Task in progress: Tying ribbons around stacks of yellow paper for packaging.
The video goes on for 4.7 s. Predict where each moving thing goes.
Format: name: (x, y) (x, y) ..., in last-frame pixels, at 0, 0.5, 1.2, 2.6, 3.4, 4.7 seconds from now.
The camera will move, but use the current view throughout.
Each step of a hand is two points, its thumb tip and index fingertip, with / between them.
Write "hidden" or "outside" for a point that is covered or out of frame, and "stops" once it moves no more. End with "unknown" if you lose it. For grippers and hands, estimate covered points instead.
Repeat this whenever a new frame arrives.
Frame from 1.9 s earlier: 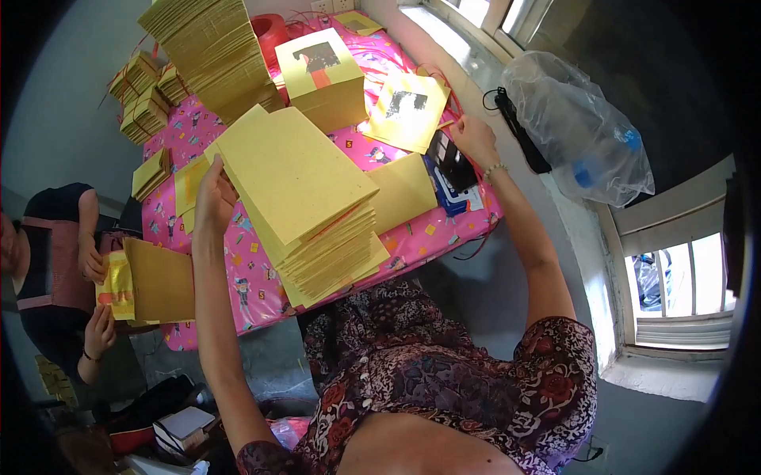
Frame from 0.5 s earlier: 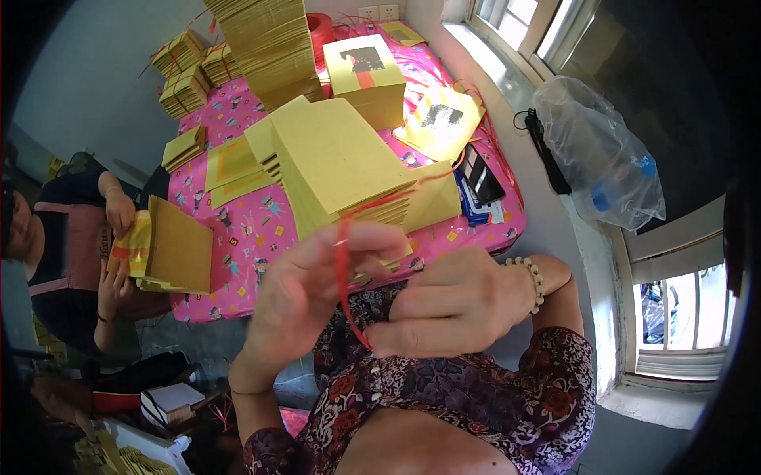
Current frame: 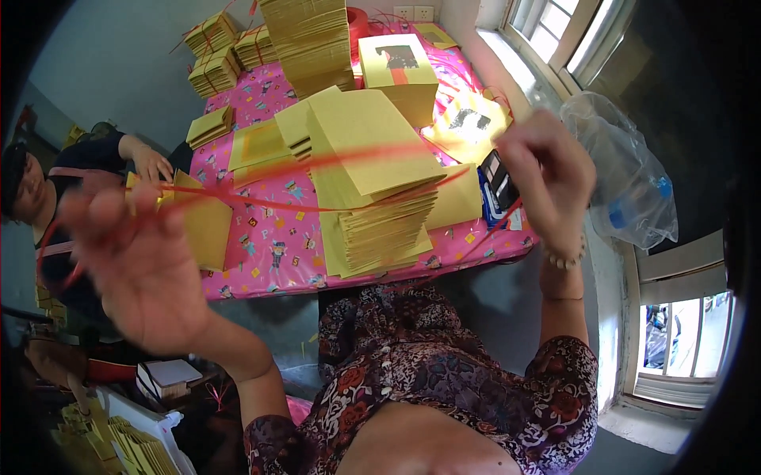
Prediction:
red ribbon: (297, 166) (336, 149) (370, 210) (352, 151) (351, 154) (365, 150)
left hand: (79, 269)/(62, 203) (227, 165)/(253, 140) (296, 220)/(313, 170) (269, 181)/(294, 176) (304, 204)/(317, 223) (325, 211)/(336, 219)
right hand: (496, 150)/(497, 145) (423, 141)/(424, 155) (421, 155)/(430, 172) (419, 143)/(428, 166) (405, 185)/(399, 184) (410, 193)/(402, 187)

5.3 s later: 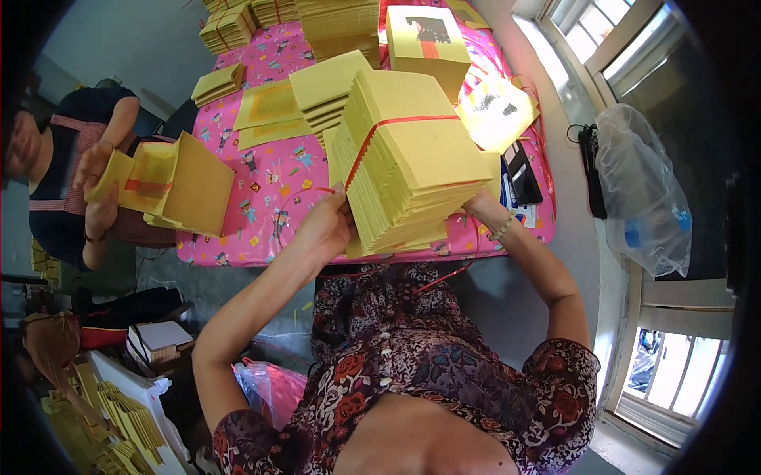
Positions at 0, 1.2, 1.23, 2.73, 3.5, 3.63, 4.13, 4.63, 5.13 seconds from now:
stack of folded yellow paper: (408, 157) (384, 160) (382, 161) (373, 178) stops
red ribbon: (386, 121) (328, 239) (329, 238) (366, 117) (363, 121) (364, 121) (370, 142) (371, 144) (368, 150)
left hand: (342, 183)/(360, 184) (360, 188)/(376, 180) (361, 190)/(375, 183) (363, 111)/(366, 117) (356, 117)/(357, 116) (350, 129)/(349, 118) (354, 164)/(358, 145) (353, 174)/(356, 160) (351, 170)/(351, 164)
right hand: (436, 175)/(428, 167) (393, 88)/(393, 88) (393, 87)/(394, 87) (392, 130)/(394, 124) (370, 97)/(386, 105) (373, 94)/(379, 99) (374, 95)/(394, 95) (377, 97)/(395, 99) (420, 126)/(436, 124)

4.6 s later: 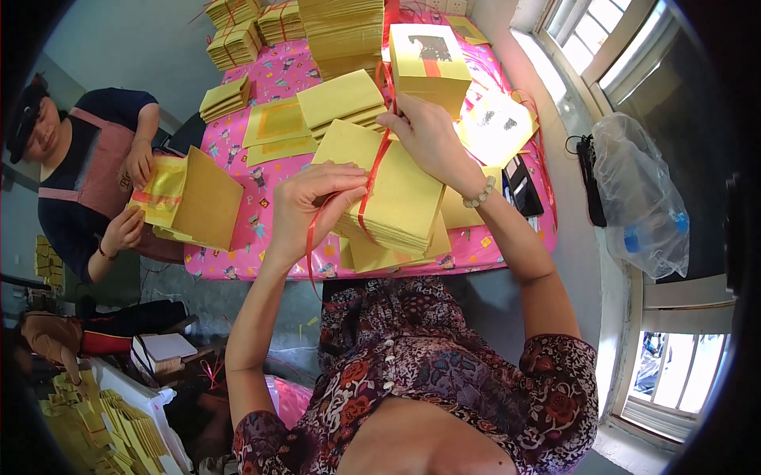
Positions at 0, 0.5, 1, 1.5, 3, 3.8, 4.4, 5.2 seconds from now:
stack of folded yellow paper: (380, 190) (380, 190) (380, 190) (380, 190) (332, 173) (368, 198) (390, 216) (382, 227)
red ribbon: (377, 162) (375, 167) (377, 171) (380, 173) (312, 220) (369, 199) (387, 214) (382, 202)
left hand: (361, 190)/(363, 177) (358, 187)/(358, 181) (354, 180)/(356, 171) (268, 140)/(287, 136) (265, 137)/(280, 122) (258, 175)/(285, 169) (311, 198)/(326, 208) (335, 207)/(340, 212)
right hand: (382, 116)/(399, 118) (424, 144)/(439, 142) (452, 203)/(447, 222) (451, 210)/(448, 228) (435, 149)/(431, 147) (438, 176)/(435, 170) (453, 173)/(453, 169) (403, 206)/(408, 193)

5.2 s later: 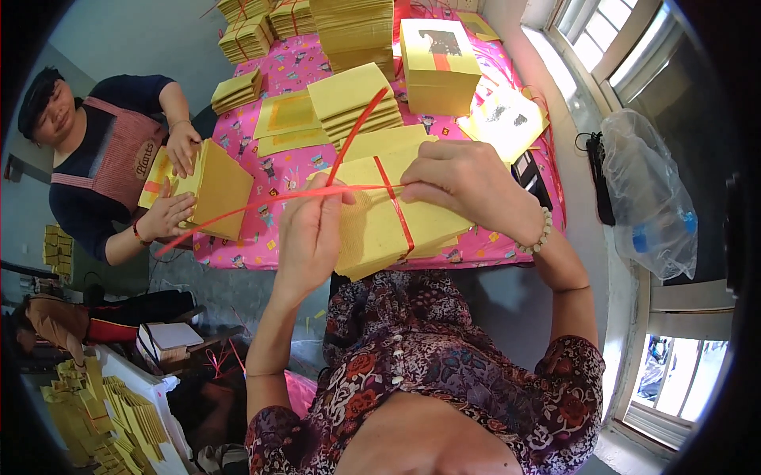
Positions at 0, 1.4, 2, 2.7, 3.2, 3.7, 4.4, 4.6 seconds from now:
red ribbon: (390, 190) (358, 189) (359, 196) (369, 205) (360, 201) (364, 199) (382, 200) (379, 201)
left hand: (343, 194)/(348, 199) (335, 198)/(335, 183) (321, 221)/(319, 213) (312, 209)/(320, 209) (332, 189)/(330, 182) (337, 186)/(341, 188) stops
right hand: (410, 194)/(416, 182) (356, 182)/(354, 184) (387, 179)/(398, 170) (402, 189)/(415, 177) (344, 172)/(354, 150) (392, 155)/(407, 123) (454, 181)/(444, 171) (441, 158)/(431, 138)

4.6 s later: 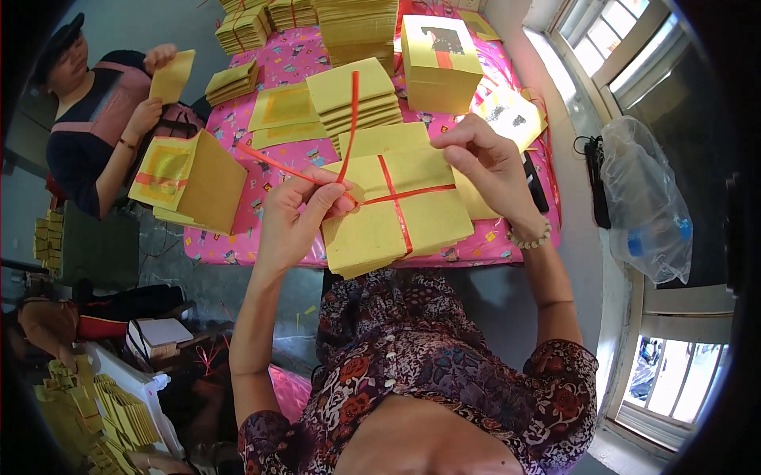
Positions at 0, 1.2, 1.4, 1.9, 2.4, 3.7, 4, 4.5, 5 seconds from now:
stack of folded yellow paper: (395, 208) (395, 208) (395, 208) (395, 208) (395, 208) (383, 166) stops
red ribbon: (378, 199) (346, 200) (346, 201) (353, 206) (389, 201) (387, 168) stops
left hand: (334, 185)/(344, 186) (339, 206)/(332, 195) (336, 206)/(326, 197) (331, 222)/(321, 219) (315, 233)/(294, 196) (305, 145)/(341, 142) (310, 149)/(344, 145) (306, 158)/(325, 143) (309, 155)/(320, 137)
right hand: (443, 157)/(434, 136) (356, 196)/(347, 185) (360, 200)/(357, 191) (389, 190)/(395, 183) (445, 162)/(438, 154) (446, 110)/(428, 102) (443, 119)/(420, 111) (445, 106)/(421, 97) (432, 107)/(419, 98)

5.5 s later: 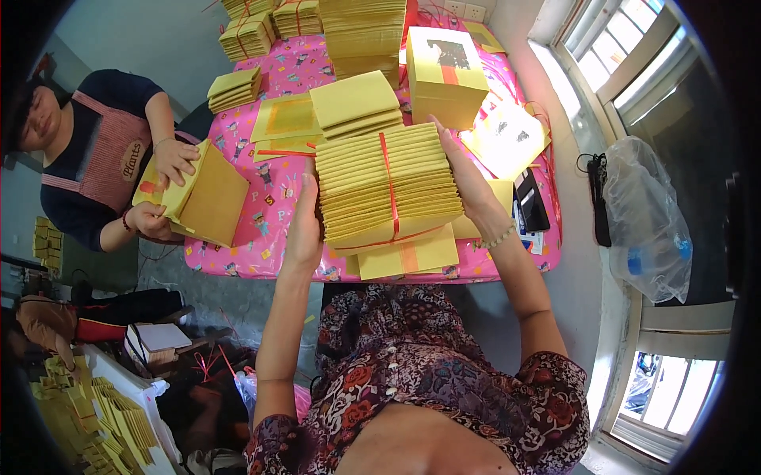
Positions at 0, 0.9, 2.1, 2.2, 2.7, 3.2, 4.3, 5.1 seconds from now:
left hand: (307, 172)/(331, 156) (295, 172)/(336, 157) (376, 257)/(309, 185) (366, 250)/(303, 180) (329, 167)/(311, 147) (322, 146)/(320, 135) (318, 144)/(338, 140) (338, 265)/(300, 159)
right hand: (445, 127)/(427, 119) (456, 144)/(433, 126) (448, 240)/(455, 157) (455, 235)/(456, 152) (433, 153)/(427, 127) (431, 125)/(418, 117) (424, 123)/(403, 122) (470, 225)/(449, 135)

